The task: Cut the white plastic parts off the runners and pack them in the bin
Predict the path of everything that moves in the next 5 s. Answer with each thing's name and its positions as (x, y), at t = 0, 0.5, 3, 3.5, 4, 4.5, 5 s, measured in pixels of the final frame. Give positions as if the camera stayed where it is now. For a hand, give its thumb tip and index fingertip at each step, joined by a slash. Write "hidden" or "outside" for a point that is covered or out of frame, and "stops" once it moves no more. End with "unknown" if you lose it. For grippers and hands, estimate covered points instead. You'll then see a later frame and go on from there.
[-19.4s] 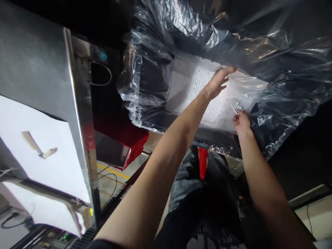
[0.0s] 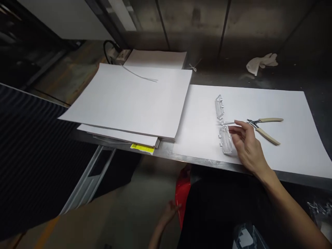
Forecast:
cutters with beige handles: (264, 128) (264, 128) (264, 128) (264, 128) (264, 128) (244, 139) (240, 138)
white plastic runner with parts: (223, 124) (224, 126) (223, 123) (231, 134) (222, 121) (227, 118) (229, 121)
right hand: (230, 139)/(235, 123) (234, 153)/(233, 150) unknown

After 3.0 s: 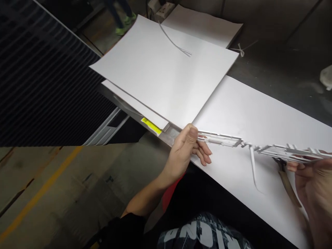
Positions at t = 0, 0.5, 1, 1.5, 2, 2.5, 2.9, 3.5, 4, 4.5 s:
cutters with beige handles: (286, 178) (286, 178) (286, 178) (271, 178) (266, 175) (282, 169) (252, 129) (309, 129) (299, 181) (267, 169)
white plastic runner with parts: (252, 147) (254, 159) (249, 139) (259, 141) (261, 146) (232, 132) (233, 128) (237, 129) (241, 138) (246, 150)
trimmed white plastic parts: hidden hidden hidden hidden hidden hidden (210, 142) (196, 144) stops
left hand: (195, 125)/(199, 141) (215, 157)/(213, 150) (215, 157)/(221, 138) (219, 156)/(226, 139) (221, 160)/(231, 145) (215, 152)/(218, 135) (215, 152)/(214, 129) (227, 146)/(247, 125) (231, 152)/(230, 130) (232, 162)/(235, 140)

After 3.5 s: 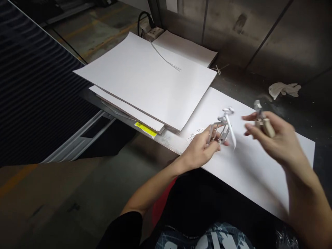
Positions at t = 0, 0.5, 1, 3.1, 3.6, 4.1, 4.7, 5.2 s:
cutters with beige handles: (264, 121) (264, 158) (245, 153) (274, 154) stops
white plastic runner with parts: (222, 127) (226, 133) (230, 141) hidden hidden hidden hidden hidden
trimmed white plastic parts: (195, 135) (195, 135) (195, 135) hidden (210, 138) (194, 134) (204, 135) (214, 142)
white plastic runner with parts: hidden hidden hidden hidden outside (239, 146) (238, 154) (254, 156)
left hand: (217, 139)/(228, 121) (219, 143)/(217, 126) (221, 150)/(222, 132) unknown
right hand: (245, 123)/(247, 121) (259, 163)/(251, 156) (241, 154)/(236, 161) unknown

